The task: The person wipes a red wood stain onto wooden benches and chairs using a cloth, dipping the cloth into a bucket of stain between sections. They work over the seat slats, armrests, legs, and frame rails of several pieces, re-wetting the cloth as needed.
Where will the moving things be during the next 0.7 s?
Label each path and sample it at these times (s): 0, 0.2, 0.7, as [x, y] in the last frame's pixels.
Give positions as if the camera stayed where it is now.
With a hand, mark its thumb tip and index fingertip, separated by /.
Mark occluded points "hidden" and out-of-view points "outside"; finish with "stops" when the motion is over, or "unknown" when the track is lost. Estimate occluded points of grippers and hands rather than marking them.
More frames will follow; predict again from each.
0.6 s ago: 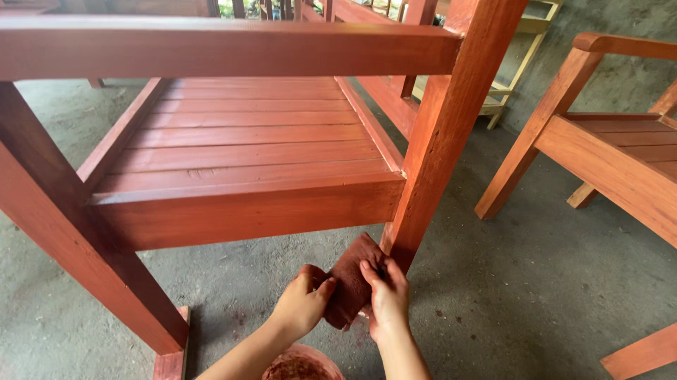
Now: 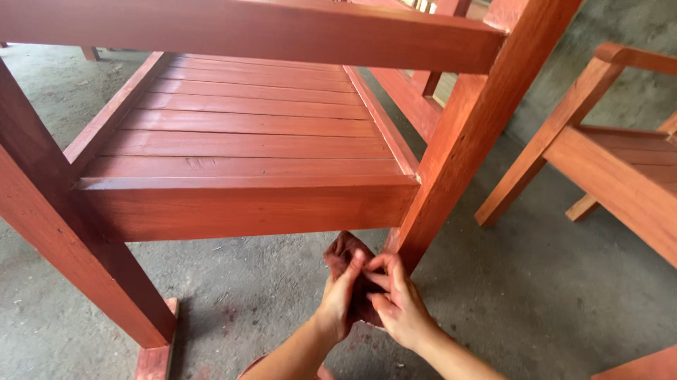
red-stained wiping cloth: [357, 274] [372, 266] [379, 253]
left hand: [361, 251]/[365, 251] [362, 242]/[347, 240] [359, 226]/[350, 221]
right hand: [375, 287]/[374, 265] [421, 289]/[400, 275] [435, 264]/[428, 256]

